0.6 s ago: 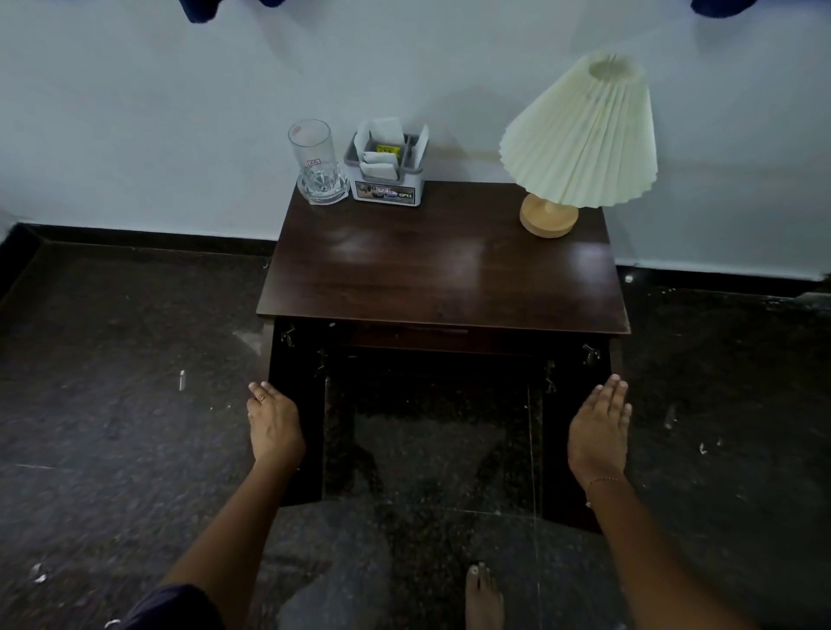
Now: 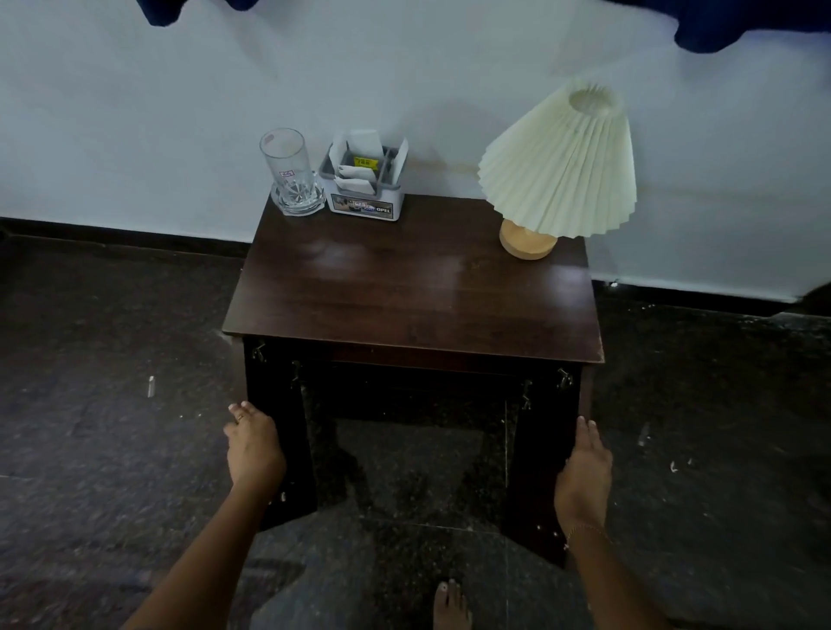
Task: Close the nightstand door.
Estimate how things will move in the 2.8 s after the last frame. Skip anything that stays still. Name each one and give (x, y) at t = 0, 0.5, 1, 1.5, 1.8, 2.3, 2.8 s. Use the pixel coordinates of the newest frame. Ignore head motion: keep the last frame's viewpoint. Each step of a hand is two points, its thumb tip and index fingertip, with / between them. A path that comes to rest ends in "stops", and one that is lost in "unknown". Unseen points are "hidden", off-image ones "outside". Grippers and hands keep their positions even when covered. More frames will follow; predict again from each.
dark wooden nightstand door: (275, 426) (285, 423) (304, 410) (313, 381) (332, 375) (325, 363) (324, 359)
dark wooden nightstand door: (548, 457) (527, 445) (503, 422) (511, 390) (496, 381) (497, 370) (497, 372)
left hand: (252, 444)/(238, 401) (286, 439)/(277, 445) (316, 417)/(326, 458) (348, 383)/(368, 413) (356, 370)/(376, 396) (357, 354)/(375, 379) (382, 357)/(386, 368)
right hand: (577, 469)/(586, 420) (531, 464)/(531, 485) (494, 434)/(480, 477) (465, 389)/(446, 412) (463, 374)/(443, 394) (463, 360)/(440, 378) (456, 359)/(441, 377)

